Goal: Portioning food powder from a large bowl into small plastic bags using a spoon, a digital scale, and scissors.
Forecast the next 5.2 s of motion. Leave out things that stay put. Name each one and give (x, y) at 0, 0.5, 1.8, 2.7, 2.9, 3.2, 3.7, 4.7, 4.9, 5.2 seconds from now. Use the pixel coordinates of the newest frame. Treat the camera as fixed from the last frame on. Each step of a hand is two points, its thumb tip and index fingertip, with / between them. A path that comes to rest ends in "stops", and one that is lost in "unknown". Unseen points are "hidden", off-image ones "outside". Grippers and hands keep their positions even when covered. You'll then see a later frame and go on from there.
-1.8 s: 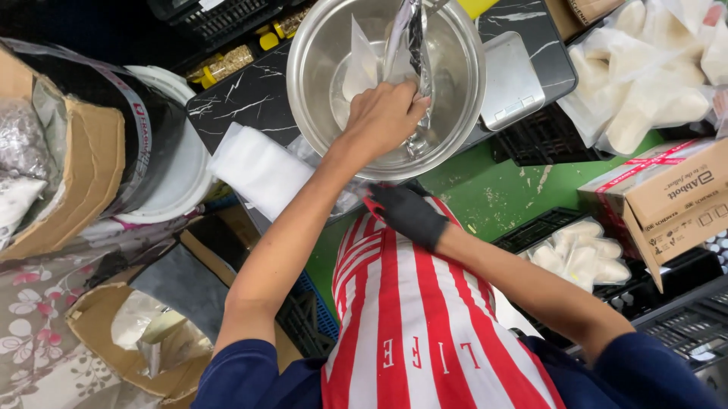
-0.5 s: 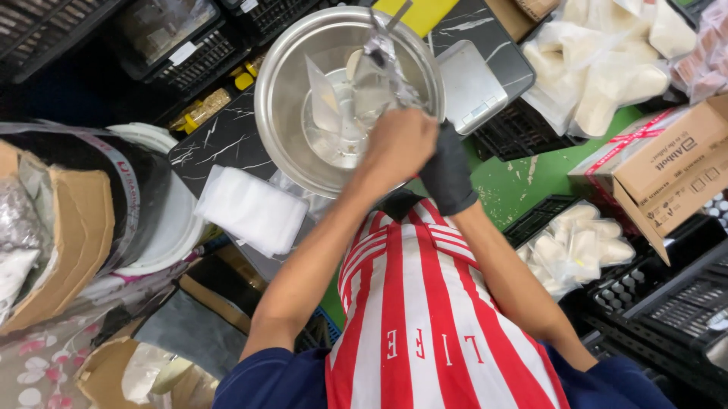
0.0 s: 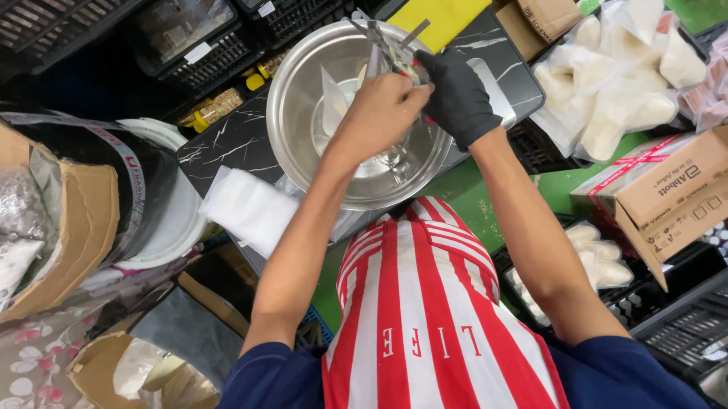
red-handled scissors: (412, 72) (442, 18) (554, 147) (462, 148) (442, 132) (432, 123) (426, 113) (430, 106) (434, 97) (437, 90)
silver foil pouch: (392, 97) (385, 104) (418, 97) (432, 102) stops
clear bag of powder: hidden (388, 89) hidden (428, 91) (424, 90) (426, 90) (435, 86) (428, 78) (434, 71) (438, 60)
silver foil strip: hidden (309, 19) (268, 159) stops
left hand: (428, 90)/(398, 108) (302, 19)/(267, 64) (453, 109)/(460, 107) (430, 73)/(418, 79) (433, 80)/(422, 85) (434, 82)/(422, 86) (438, 84)/(426, 86) (439, 58)/(427, 62) (446, 58)/(434, 61) (437, 29)/(425, 39)
right hand: (424, 89)/(418, 53) (431, 39)/(440, 14) (559, 169)/(524, 153) (456, 178)/(471, 138) (443, 163)/(457, 126) (429, 151)/(444, 116) (423, 138)/(439, 104) (428, 124)/(439, 100) (425, 115)/(445, 87) (433, 104)/(442, 93)

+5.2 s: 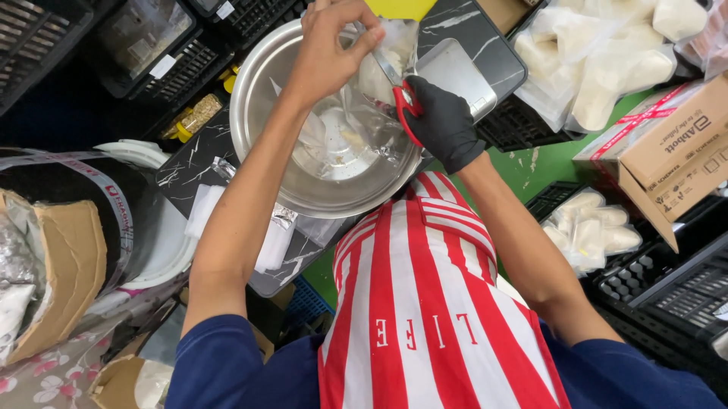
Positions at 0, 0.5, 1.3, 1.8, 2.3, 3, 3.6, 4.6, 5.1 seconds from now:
red-handled scissors: (398, 86) (431, 116) (464, 32) (453, 24) (448, 23) (448, 24) (419, 56) (440, 70) (433, 88)
silver foil pouch: (375, 108) (375, 108) (375, 108) (375, 108) (375, 108) (375, 108) (389, 103) (377, 129) (377, 129)
clear bag of powder: (384, 62) (386, 63) (397, 54) (394, 54) (395, 57) (393, 59) (388, 67) (394, 70) (369, 82)
left hand: (380, 28)/(370, 40) (321, 2)/(319, 18) (372, 81)/(380, 91) (370, 84)/(382, 70) (364, 89)/(380, 56) (366, 94)/(372, 87) (374, 103)/(377, 105) (358, 40)/(365, 43) (329, 53)/(331, 47)
right hand: (395, 103)/(404, 88) (430, 137)/(433, 115) (447, 53)/(454, 37) (438, 49)/(445, 28) (431, 49)/(443, 28) (430, 54)/(446, 30) (398, 92)/(423, 60) (427, 100)/(439, 71) (423, 117)/(433, 86)

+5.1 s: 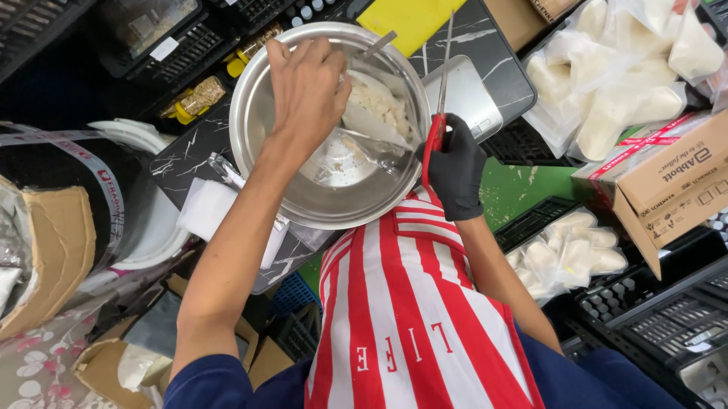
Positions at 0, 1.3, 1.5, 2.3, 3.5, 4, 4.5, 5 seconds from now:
red-handled scissors: (439, 117) (437, 89) (430, 87) (401, 43) (408, 55) (409, 49) (374, 73) (359, 24)
silver foil pouch: (381, 150) (381, 150) (381, 150) (383, 156) (370, 160) (375, 153) (358, 118) (374, 125)
clear bag of powder: (375, 108) (370, 108) (385, 110) (372, 107) (372, 123) (375, 118) (379, 113) (379, 106)
left hand: (337, 74)/(340, 69) (316, 68)/(316, 64) (352, 103)/(370, 77) (356, 159)/(371, 166) (332, 167)/(349, 163) (345, 181)/(363, 170) (391, 154)/(377, 133) (375, 172)/(392, 176)
right hand: (426, 144)/(440, 114) (424, 121)/(435, 88) (423, 122)/(427, 90) (405, 69)/(412, 39) (410, 69)/(418, 47) (412, 66)/(417, 40) (386, 81)/(376, 58) (366, 27)/(363, 7)

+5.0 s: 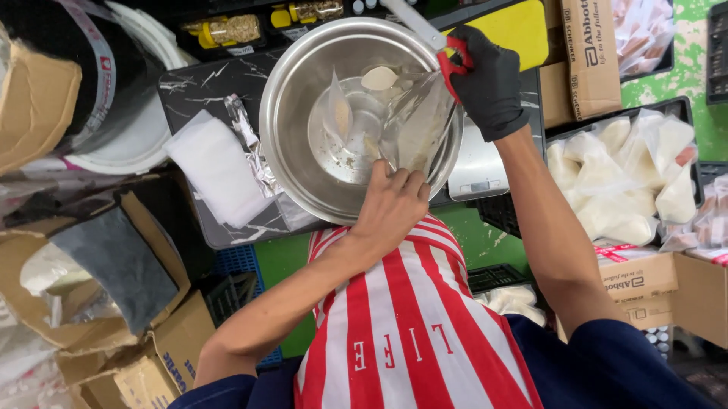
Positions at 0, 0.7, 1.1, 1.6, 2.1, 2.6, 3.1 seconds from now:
red-handled scissors: (441, 48) (500, 59) (369, 143) (252, 188) (284, 171) (282, 174) (296, 187)
clear plastic scrap: hidden (373, 203) (177, 271) (80, 290) (30, 300) hidden hidden
left hand: (395, 187)/(410, 198) (400, 191)/(400, 192) (145, 227)/(167, 232) (92, 299)/(116, 307) (40, 284)/(34, 283) (94, 283)/(89, 282) (200, 216)/(175, 187)
right hand: (445, 54)/(453, 35) (497, 68)/(506, 54) (361, 184)/(364, 146) (254, 194)/(266, 189) (290, 186)/(297, 178) (290, 183)/(293, 172) (294, 197)/(307, 187)

